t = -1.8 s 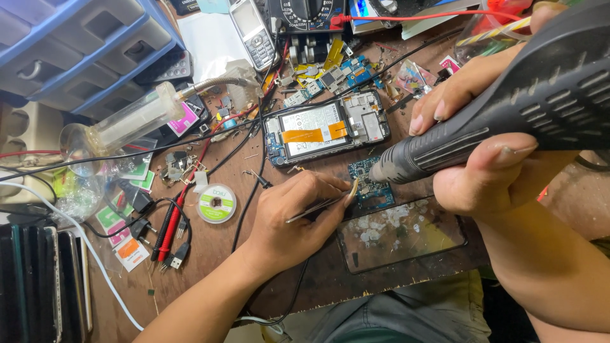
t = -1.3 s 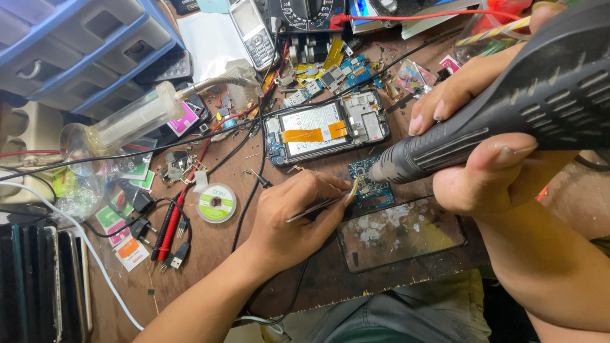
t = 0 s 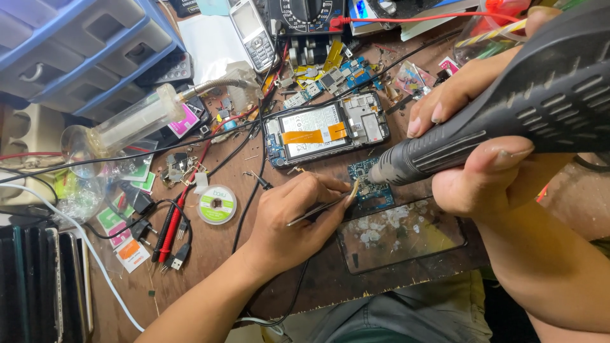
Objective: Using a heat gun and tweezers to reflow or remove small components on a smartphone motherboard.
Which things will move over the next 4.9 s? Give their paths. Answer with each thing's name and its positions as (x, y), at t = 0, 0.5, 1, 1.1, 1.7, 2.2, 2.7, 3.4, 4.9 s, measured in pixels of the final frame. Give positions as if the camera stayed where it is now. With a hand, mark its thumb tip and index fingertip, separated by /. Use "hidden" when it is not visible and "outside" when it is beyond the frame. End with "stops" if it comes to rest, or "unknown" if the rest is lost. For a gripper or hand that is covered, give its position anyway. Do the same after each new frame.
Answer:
metal tweezers: (319, 209) (320, 209) (321, 208) (321, 208) (320, 208) (320, 208) (320, 207) (321, 207) (318, 192)
left hand: (348, 198)/(335, 204) (349, 197)/(337, 200) (348, 198)/(337, 200) (348, 197)/(337, 200) (349, 198)/(338, 199) (348, 197)/(338, 200) (349, 198)/(338, 200) (348, 198)/(337, 200) (327, 193)/(330, 177)
right hand: (494, 152)/(487, 52) (505, 149)/(522, 29) (503, 149)/(509, 42) (503, 150)/(512, 41) (501, 150)/(538, 23) (502, 148)/(517, 39) (502, 151)/(520, 31) (501, 151)/(490, 65) (485, 147)/(465, 96)

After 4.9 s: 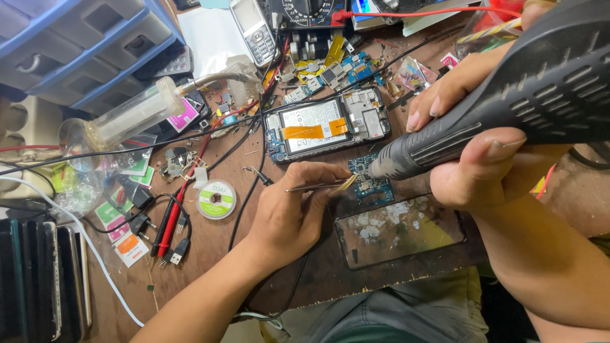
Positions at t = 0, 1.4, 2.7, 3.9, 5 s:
right hand: (492, 140)/(470, 90) (496, 138)/(488, 53) (496, 140)/(482, 64) (495, 138)/(478, 70) (495, 139)/(493, 53)

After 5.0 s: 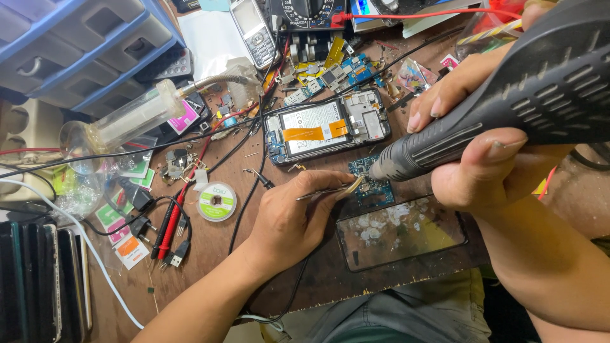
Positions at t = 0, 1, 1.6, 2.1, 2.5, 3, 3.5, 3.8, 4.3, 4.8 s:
black heat gun: (510, 105) (509, 105) (506, 106) (504, 106) (500, 108) (504, 107) (499, 107) (493, 111) (483, 109) (493, 102)
metal tweezers: (327, 191) (327, 191) (326, 191) (327, 190) (327, 190) (315, 186) (330, 203) (325, 199) (318, 194) (313, 183)
left hand: (335, 193)/(343, 178) (335, 192)/(342, 177) (335, 192)/(343, 177) (336, 192)/(343, 177) (334, 192)/(342, 178) (325, 186)/(330, 170) (346, 207)/(344, 195) (341, 204)/(337, 194) (337, 198)/(332, 185) (325, 185)/(325, 171)
right hand: (494, 141)/(492, 55) (493, 143)/(473, 76) (493, 144)/(471, 67) (489, 141)/(504, 47) (488, 141)/(497, 49) (490, 143)/(504, 54) (489, 140)/(512, 34) (485, 146)/(493, 39) (480, 135)/(475, 56) (490, 133)/(498, 48)

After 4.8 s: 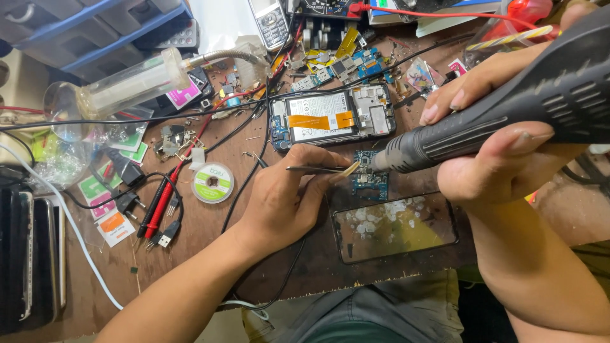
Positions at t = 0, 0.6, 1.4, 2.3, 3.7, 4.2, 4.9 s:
black heat gun: (520, 100) (550, 98) (559, 96) (566, 104) (545, 106) (537, 115) (545, 108)
right hand: (521, 128)/(526, 50) (516, 129)/(494, 87) (518, 130)/(541, 33) (520, 140)/(525, 59) (524, 138)/(560, 41) (518, 146)/(568, 32) (527, 140)/(567, 36)

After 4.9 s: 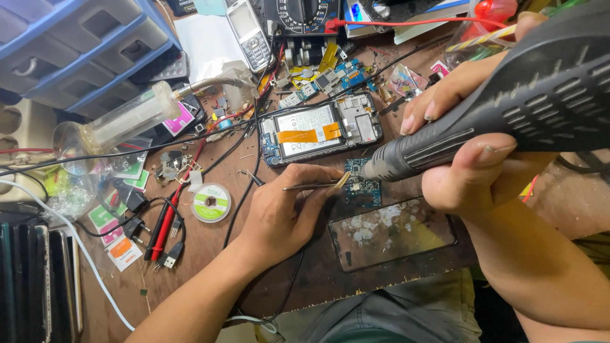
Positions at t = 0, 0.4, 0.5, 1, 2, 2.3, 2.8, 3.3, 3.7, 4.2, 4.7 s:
right hand: (485, 144)/(516, 39) (485, 144)/(517, 38) (483, 145)/(488, 55) (471, 144)/(502, 49) (484, 139)/(522, 34) (486, 140)/(505, 42) (484, 142)/(495, 53) (486, 141)/(503, 50) (484, 142)/(473, 80) stops

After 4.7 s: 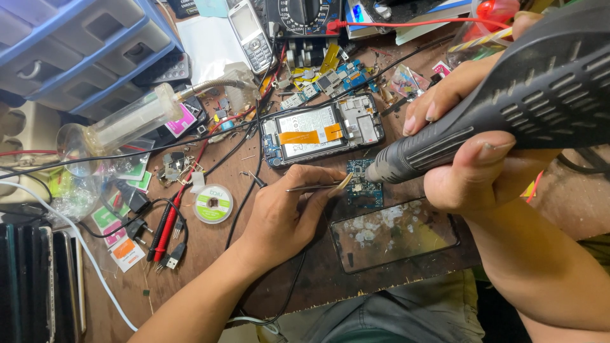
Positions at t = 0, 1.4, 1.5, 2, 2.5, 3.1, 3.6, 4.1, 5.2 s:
right hand: (485, 142)/(475, 79) (481, 145)/(520, 36) (481, 148)/(520, 35) (482, 139)/(494, 58) (470, 145)/(470, 54) (474, 145)/(457, 90) (475, 143)/(487, 38) (474, 146)/(446, 101) (476, 148)/(504, 37)

